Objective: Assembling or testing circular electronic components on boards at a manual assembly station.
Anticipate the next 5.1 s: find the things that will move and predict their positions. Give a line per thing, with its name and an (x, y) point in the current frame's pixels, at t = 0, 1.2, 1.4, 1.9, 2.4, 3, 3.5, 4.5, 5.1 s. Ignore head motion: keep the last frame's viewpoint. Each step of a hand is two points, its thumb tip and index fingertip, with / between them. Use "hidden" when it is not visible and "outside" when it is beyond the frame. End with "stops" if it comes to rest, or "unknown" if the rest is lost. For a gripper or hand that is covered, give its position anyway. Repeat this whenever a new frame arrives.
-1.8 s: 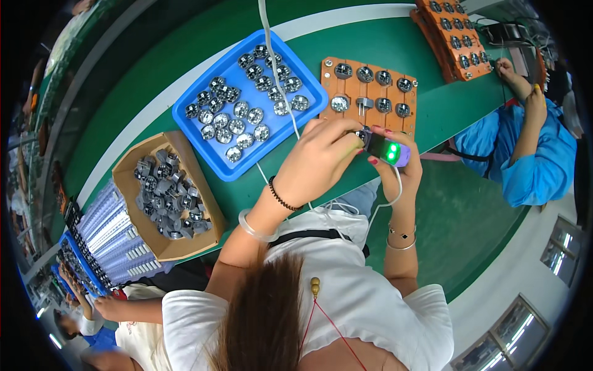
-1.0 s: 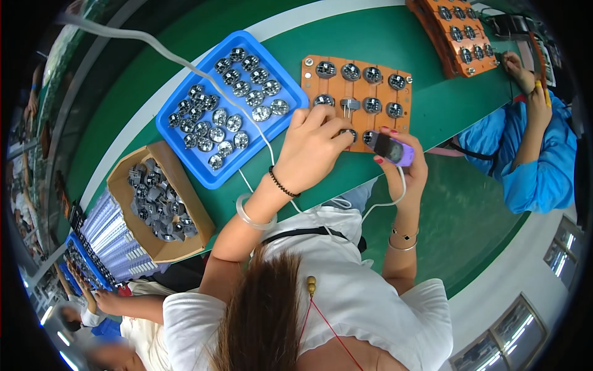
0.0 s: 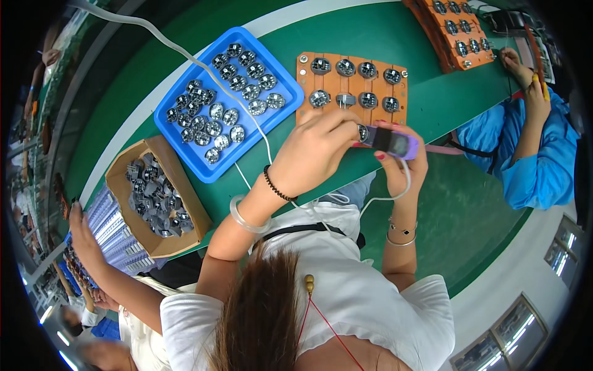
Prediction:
purple corded tester: (392, 142) (418, 135) (417, 135) (414, 145) (424, 143) (417, 135) (415, 130) (430, 155) (424, 155)
round circuit component: (361, 134) hidden hidden hidden hidden (339, 129) (339, 129) hidden (338, 134)
round circuit component: hidden (366, 130) (366, 129) (387, 136) hidden hidden hidden hidden (363, 136)
round circuit component: hidden (388, 134) (388, 134) (388, 134) (388, 134) (395, 131) (395, 149) (388, 139) (386, 140)
left hand: (350, 146)/(354, 141) (363, 140)/(368, 138) (363, 138)/(368, 138) (376, 145)/(379, 141) (372, 143)/(374, 137) (389, 139)/(391, 138) (384, 154)/(393, 152) (385, 153)/(390, 133) (315, 177)/(302, 150)
right hand: (375, 153)/(392, 127) (412, 141)/(428, 126) (411, 140)/(426, 124) (401, 153)/(421, 132) (410, 151)/(426, 128) (408, 141)/(422, 115) (408, 137)/(420, 113) (438, 158)/(437, 138) (405, 152)/(406, 142)

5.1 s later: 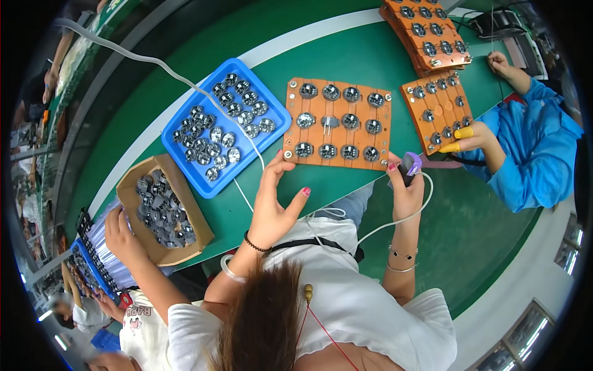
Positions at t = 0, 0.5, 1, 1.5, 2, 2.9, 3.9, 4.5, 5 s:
purple corded tester: (410, 166) (401, 168) (419, 140) (325, 16) (289, 13) (447, 165) (438, 141) (395, 181) (388, 180)
orange twelve-component board: (338, 123) (342, 135) (369, 83) outside outside (216, 44) stops
orange ten-component board: (439, 111) (439, 111) (439, 111) (439, 111) (439, 111) (434, 119) (353, 117) stops
round circuit component: (304, 149) (303, 155) (317, 83) outside (223, 4) hidden hidden hidden hidden
round circuit component: (327, 151) (327, 161) (344, 99) (259, 1) (235, 7) hidden hidden hidden hidden
round circuit component: (349, 152) (349, 166) (367, 113) (275, 4) (249, 10) hidden hidden hidden hidden
round circuit component: (371, 154) (372, 171) (390, 130) (292, 11) (263, 15) hidden hidden hidden hidden
round circuit component: hidden hidden hidden hidden hidden (430, 150) (353, 158) (366, 161) (366, 167)
round circuit component: hidden hidden hidden hidden hidden (443, 141) (376, 145) stops
round circuit component: hidden hidden hidden hidden hidden (453, 134) (396, 131) stops
round circuit component: hidden hidden hidden hidden hidden (462, 126) (386, 111) stops
left hand: (306, 191)/(293, 167) (295, 188)/(284, 164) (308, 168)/(305, 145) (307, 144)/(303, 122) (306, 150)/(301, 128) (397, 108)/(408, 95) (343, 187)/(347, 162) (355, 169)/(362, 163) (360, 178)/(361, 170)
right hand: (391, 164)/(393, 155) (386, 175)/(386, 166) (406, 143)/(412, 124) (309, 15)/(310, 14) (271, 15)/(276, 12) (435, 154)/(441, 151) (429, 133)/(428, 128) (372, 187)/(397, 167) (366, 188)/(389, 166)

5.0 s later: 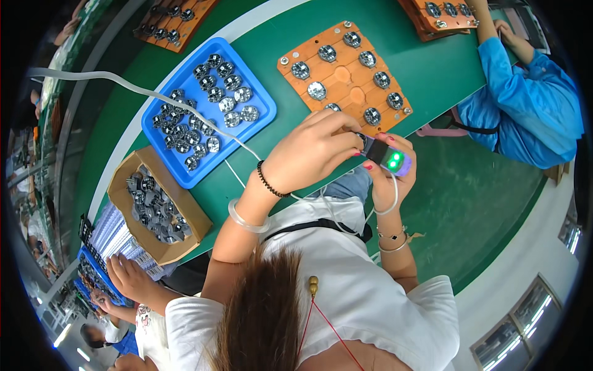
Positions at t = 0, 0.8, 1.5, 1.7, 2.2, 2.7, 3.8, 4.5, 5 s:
purple corded tester: (386, 156) (402, 143) (403, 143) (412, 140) (426, 130) (429, 122) (428, 117) (413, 126) (415, 124)
round circuit component: (360, 143) (373, 148) stops
round circuit component: (372, 116) (376, 120) (388, 129) (387, 123) stops
left hand: (354, 155)/(355, 147) (370, 123)/(372, 116) (378, 133)/(380, 126) (377, 127)/(380, 120) (395, 104)/(407, 96) (388, 105)/(407, 102) (387, 106)/(394, 102) (386, 117)/(398, 112) (393, 107)/(402, 103)
right hand: (361, 166)/(387, 140) (384, 144)/(408, 128) (379, 142)/(404, 127) (393, 140)/(414, 127) (408, 129)/(429, 118) (415, 121)/(433, 110) (421, 119)/(434, 105) (395, 118)/(403, 111) (398, 119)/(404, 116)

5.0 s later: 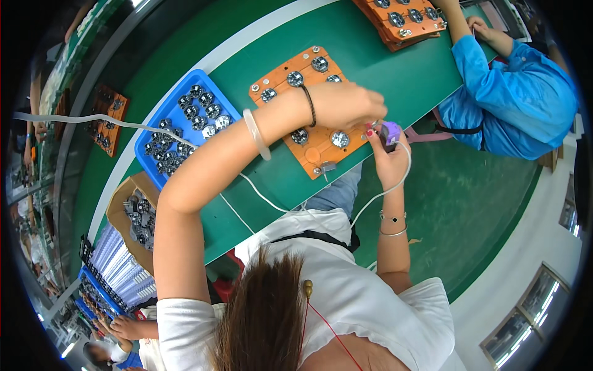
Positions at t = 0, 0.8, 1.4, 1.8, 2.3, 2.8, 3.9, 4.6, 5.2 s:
purple corded tester: (389, 134) (396, 139) (397, 125) (400, 124) (395, 124) (403, 116) (398, 108) (376, 104) (375, 112)
round circuit component: hidden hidden (350, 106) (368, 114) (364, 115) (346, 101) stops
round circuit component: (320, 64) (320, 64) (320, 64) (320, 64) (320, 64) hidden (321, 66) (347, 98) (310, 70)
left hand: (364, 121)/(373, 117) (363, 137)/(369, 129) (344, 106)/(348, 101) (361, 116)/(367, 108) (356, 118)/(360, 109) (331, 85)/(330, 82) (316, 70)/(321, 64) (341, 101)/(341, 98) (290, 79)/(290, 74)
right hand: (372, 132)/(378, 128) (420, 147)/(410, 129) (424, 134)/(409, 116) (412, 129)/(412, 114) (401, 130)/(411, 114) (413, 122)/(417, 106) (408, 115)/(414, 100) (370, 114)/(387, 92) (383, 120)/(394, 101)

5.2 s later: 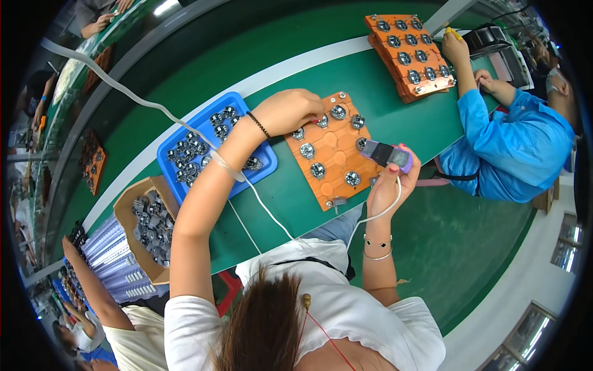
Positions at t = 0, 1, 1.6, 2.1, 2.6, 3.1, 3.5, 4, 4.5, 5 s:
purple corded tester: (387, 156) (378, 157) (342, 158) (359, 158) (344, 165) (351, 166) (366, 166) (359, 170) (362, 167) (364, 168)
round circuit component: (297, 133) hidden (321, 150) (301, 132) hidden hidden hidden hidden hidden (296, 131)
round circuit component: (307, 150) (307, 150) (307, 150) (307, 150) (310, 151) (330, 158) (336, 156) (335, 163) (329, 154) (333, 156)
left hand: (317, 117)/(318, 112) (315, 122)/(317, 115) (314, 156)/(315, 147) (293, 135)/(299, 131) (301, 151)/(308, 145) (321, 166)/(326, 158) (319, 163)/(327, 155) (328, 175)/(337, 159) (324, 164)/(327, 142) (329, 169)/(338, 147)
right hand: (394, 163)/(404, 148) (379, 162)/(393, 149) (330, 168)/(347, 147) (357, 165)/(373, 151) (336, 175)/(349, 156) (338, 174)/(357, 155) (362, 175)/(380, 159) (347, 178)/(367, 157) (353, 178)/(372, 157) (353, 178)/(373, 156)

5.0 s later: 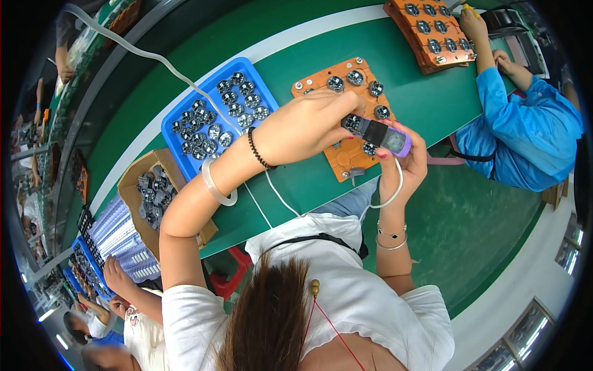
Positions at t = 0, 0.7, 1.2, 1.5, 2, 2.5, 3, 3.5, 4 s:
purple corded tester: (384, 136) (408, 137) (405, 150) (401, 149) (403, 146) (414, 149) (386, 157) (437, 167) (388, 187)
round circuit component: (351, 122) (351, 115) (363, 133) (362, 132) (361, 129) hidden hidden hidden hidden
round circuit component: (333, 139) (333, 139) (333, 139) (333, 139) (333, 139) (333, 139) (363, 148) (349, 142) (337, 137)
left hand: (346, 136)/(356, 112) (344, 125)/(338, 92) (358, 151)/(367, 104) (353, 151)/(364, 102) (350, 143)/(361, 128) (326, 139)/(334, 132) (352, 157)/(357, 146) (336, 144)/(346, 140) (326, 160)/(337, 147)
right hand: (372, 147)/(394, 125) (393, 141)/(408, 107) (372, 154)/(404, 110) (367, 156)/(404, 112) (378, 153)/(405, 115) (394, 152)/(411, 127) (363, 163)/(380, 136) (427, 168)/(434, 152) (380, 191)/(379, 168)

